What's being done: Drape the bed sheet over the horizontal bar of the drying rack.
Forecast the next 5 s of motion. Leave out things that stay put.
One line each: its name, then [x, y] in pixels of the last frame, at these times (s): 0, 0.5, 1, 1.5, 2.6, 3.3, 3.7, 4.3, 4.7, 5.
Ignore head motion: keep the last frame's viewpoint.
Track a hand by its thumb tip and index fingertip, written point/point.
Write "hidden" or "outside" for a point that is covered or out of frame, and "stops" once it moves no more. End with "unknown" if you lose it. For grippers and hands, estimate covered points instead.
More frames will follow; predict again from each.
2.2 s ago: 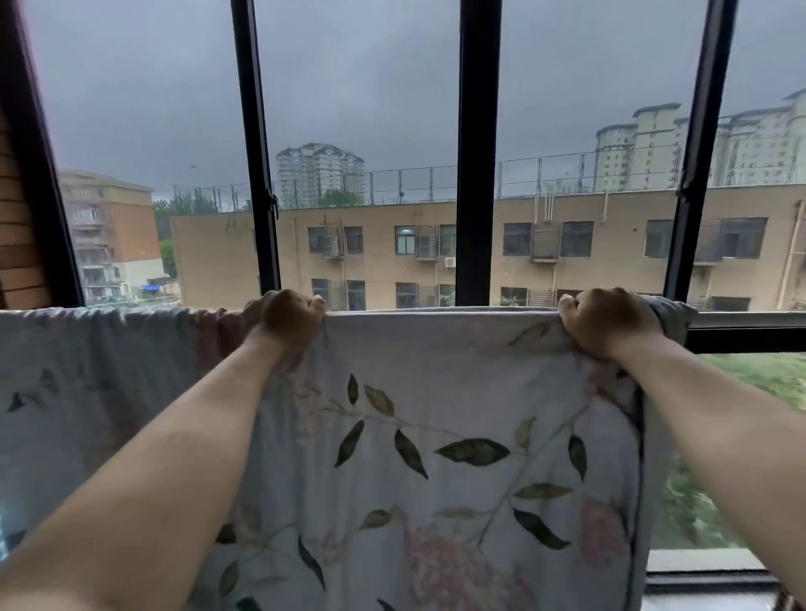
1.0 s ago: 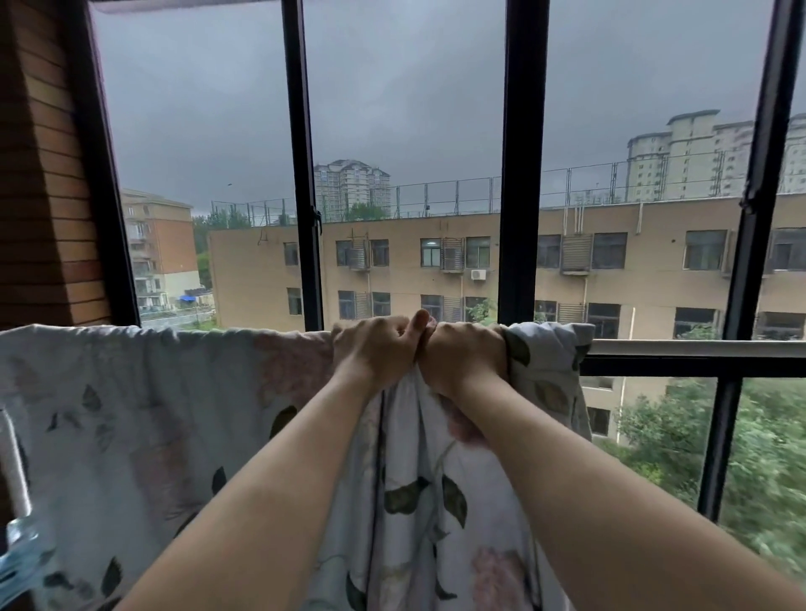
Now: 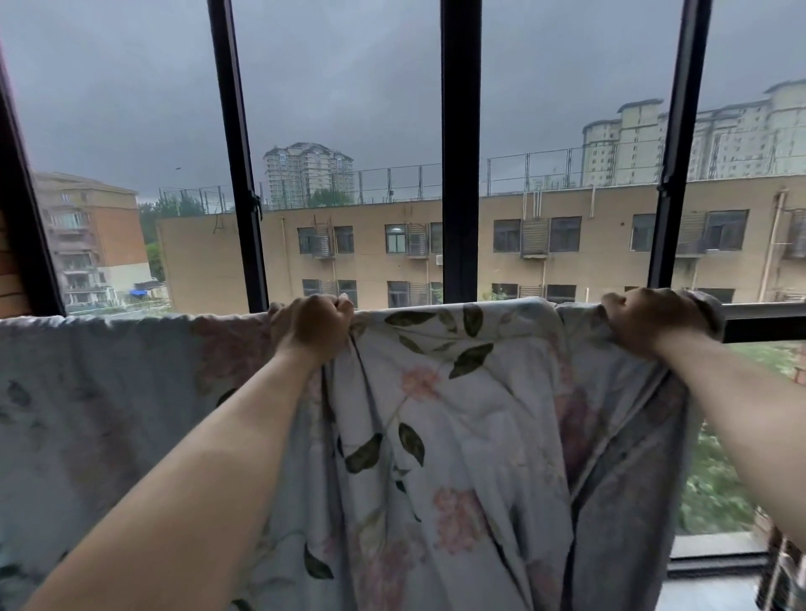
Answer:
floral bed sheet: [365, 460] [385, 461] [365, 462] [377, 460] [443, 462] [513, 467] [494, 471] [474, 459] [484, 460] [474, 464]
left hand: [340, 292]/[342, 322] [463, 281]/[433, 321] [397, 289]/[384, 316] [367, 289]/[357, 312] [488, 289]/[470, 318] [604, 292]/[599, 288] [601, 286]/[577, 321] [548, 280]/[523, 300] [627, 290]/[575, 324] [593, 285]/[564, 313]
right hand: [604, 289]/[618, 310] [503, 293]/[502, 320] [523, 298]/[532, 324] [588, 291]/[599, 314] [698, 291]/[701, 311] [649, 298]/[635, 317] [651, 296]/[637, 322] [783, 287]/[776, 305] [664, 294]/[662, 332] [630, 300]/[615, 315]

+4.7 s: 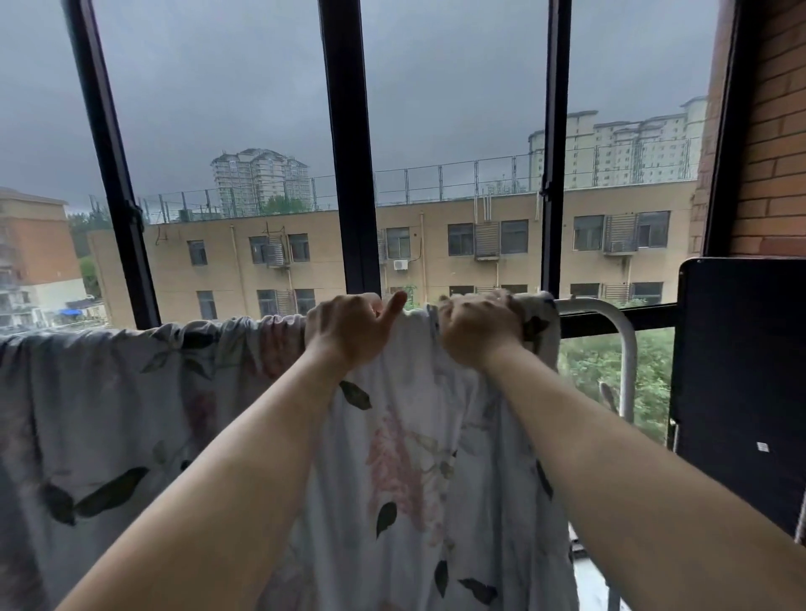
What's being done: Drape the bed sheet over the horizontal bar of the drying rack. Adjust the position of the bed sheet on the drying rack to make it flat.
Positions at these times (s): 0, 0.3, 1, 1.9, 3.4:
floral bed sheet: [334, 466] [328, 471] [344, 460] [415, 454] [276, 473]
left hand: [403, 292]/[372, 326] [383, 289]/[370, 316] [365, 302]/[368, 303] [497, 283]/[484, 303] outside
right hand: [447, 294]/[456, 330] [415, 301]/[419, 316] [546, 280]/[554, 285] [684, 283]/[697, 285] outside

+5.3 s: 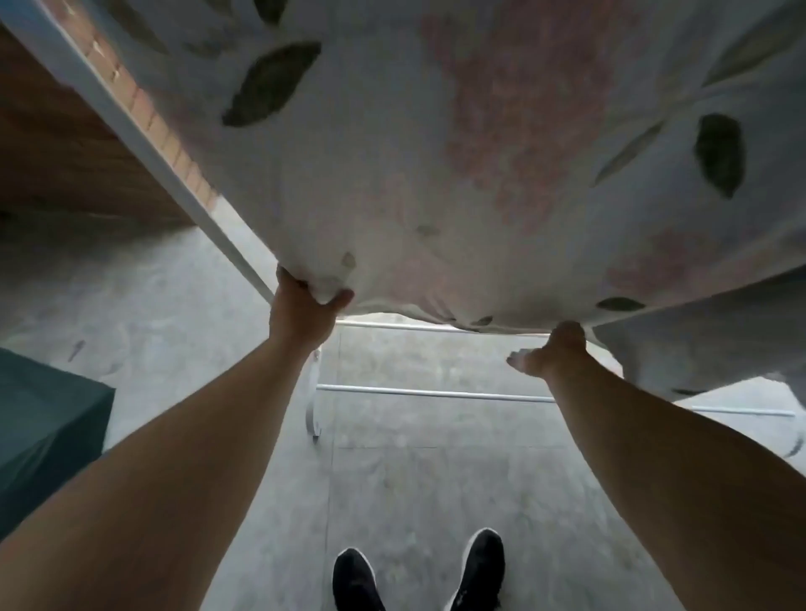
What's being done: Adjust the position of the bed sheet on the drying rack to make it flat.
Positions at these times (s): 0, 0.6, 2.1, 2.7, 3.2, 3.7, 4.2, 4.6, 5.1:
floral bed sheet: [479, 164] [464, 229] outside outside outside outside outside outside outside
left hand: [348, 289]/[303, 273] [304, 322]/[294, 330] outside outside outside outside [762, 334]/[739, 341] [763, 337]/[746, 339] [647, 396]/[653, 387]
right hand: [553, 321]/[535, 331] [489, 329]/[485, 324] outside outside outside outside outside outside [783, 412]/[768, 375]

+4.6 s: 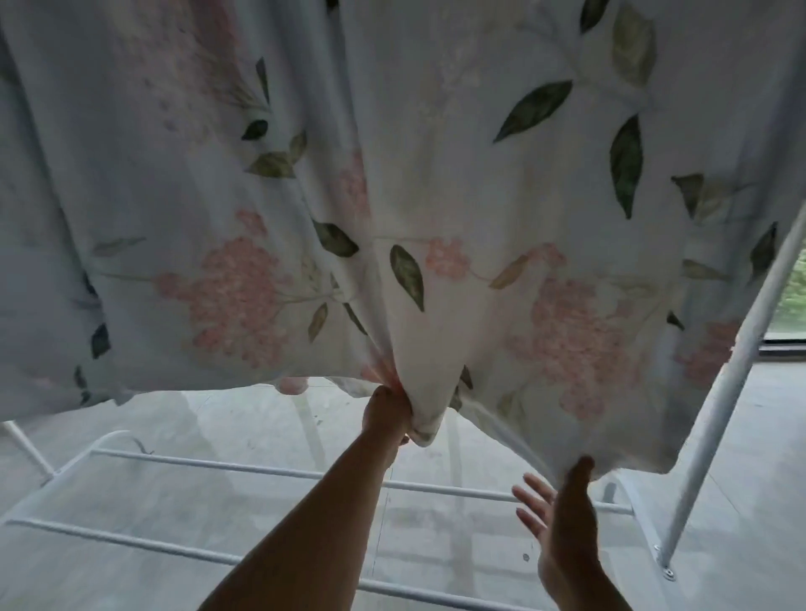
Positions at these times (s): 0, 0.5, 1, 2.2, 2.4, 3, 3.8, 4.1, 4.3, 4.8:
floral bed sheet: [378, 214] [274, 218] [162, 252] [186, 242] [198, 232] [412, 186] [412, 186] hidden hidden outside
left hand: [405, 387]/[408, 401] [177, 434]/[180, 417] [65, 346]/outside [62, 397]/[66, 402] [87, 407]/[89, 412] [299, 488]/[278, 496] unknown
right hand: [584, 456]/[554, 455] [289, 432]/[331, 402] [146, 354]/[79, 322] [346, 427]/[336, 415] [333, 420]/[330, 406] [387, 460]/[349, 400] outside unknown

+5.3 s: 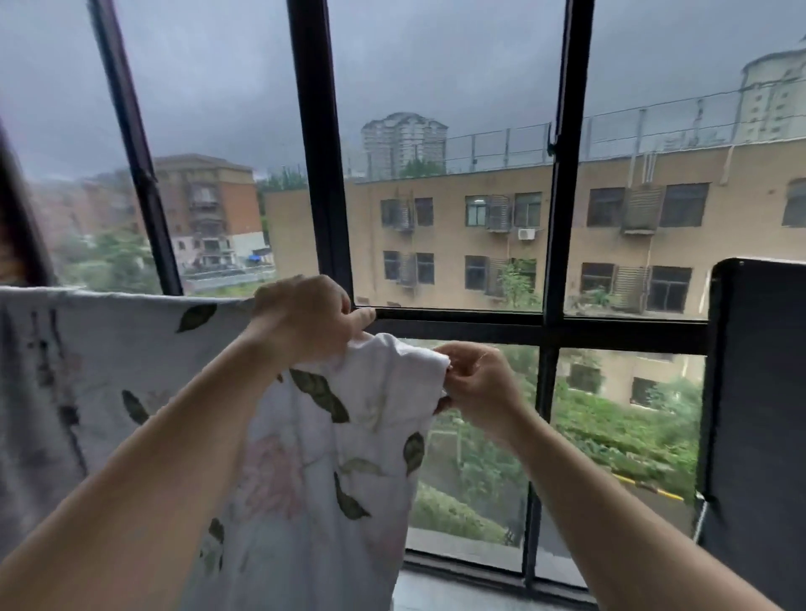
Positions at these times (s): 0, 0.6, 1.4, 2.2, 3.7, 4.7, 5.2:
floral bed sheet: [252, 454] [267, 443] [464, 411] [486, 437] [562, 426] [573, 414] [206, 406]
left hand: [375, 301]/[335, 328] [467, 397]/[413, 371] [432, 353]/[427, 353] [440, 444]/[441, 378] [540, 365]/[502, 319] [543, 376]/[552, 363] [552, 358]/[530, 359]
right hand: [429, 375]/[417, 369] [422, 362]/[416, 337] [429, 343]/[431, 337] [461, 373]/[469, 360] [517, 349]/[503, 320] [544, 364]/[529, 352] [555, 351]/[519, 344]

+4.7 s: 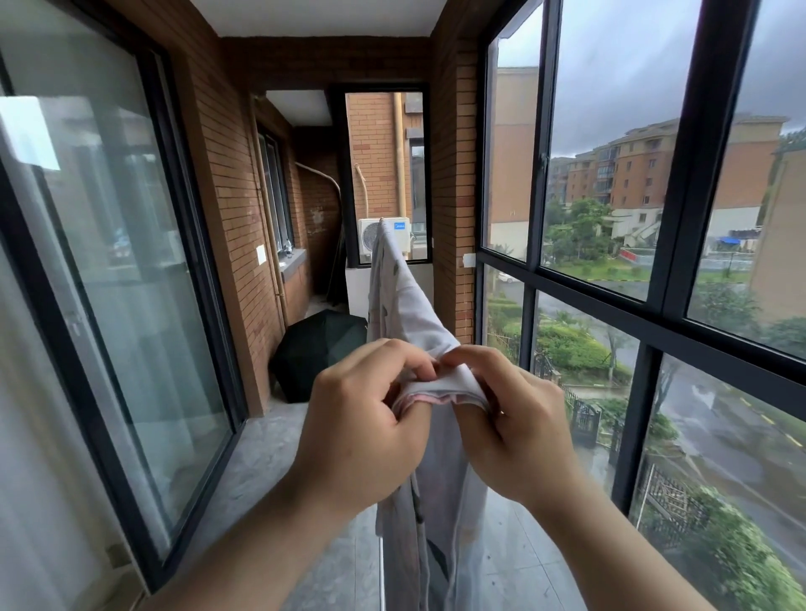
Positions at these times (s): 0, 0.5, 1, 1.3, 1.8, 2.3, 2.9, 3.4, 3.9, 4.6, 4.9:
floral bed sheet: [435, 441] [539, 361] [539, 361] [539, 361] [539, 361] [539, 361] [539, 361] [539, 361] [377, 252] [349, 248] [344, 241]
left hand: [424, 382]/[432, 375] [425, 367]/[433, 364] [362, 300]/[373, 297] [297, 314]/[306, 307] [217, 302]/[225, 301] [246, 295]/[251, 295] [292, 265]/[296, 265] [329, 249]/[333, 250] [370, 236]/[372, 235] [385, 226]/[384, 225] [383, 220]/[381, 217]
right hand: [469, 388]/[444, 361] [478, 381]/[461, 355] [401, 285]/[391, 291] [312, 320]/[312, 323] [245, 313]/[242, 306] [261, 298]/[258, 296] [306, 265]/[305, 265] [337, 252]/[336, 252] [374, 244]/[380, 241] [371, 239]/[373, 242] [363, 228]/[361, 230]

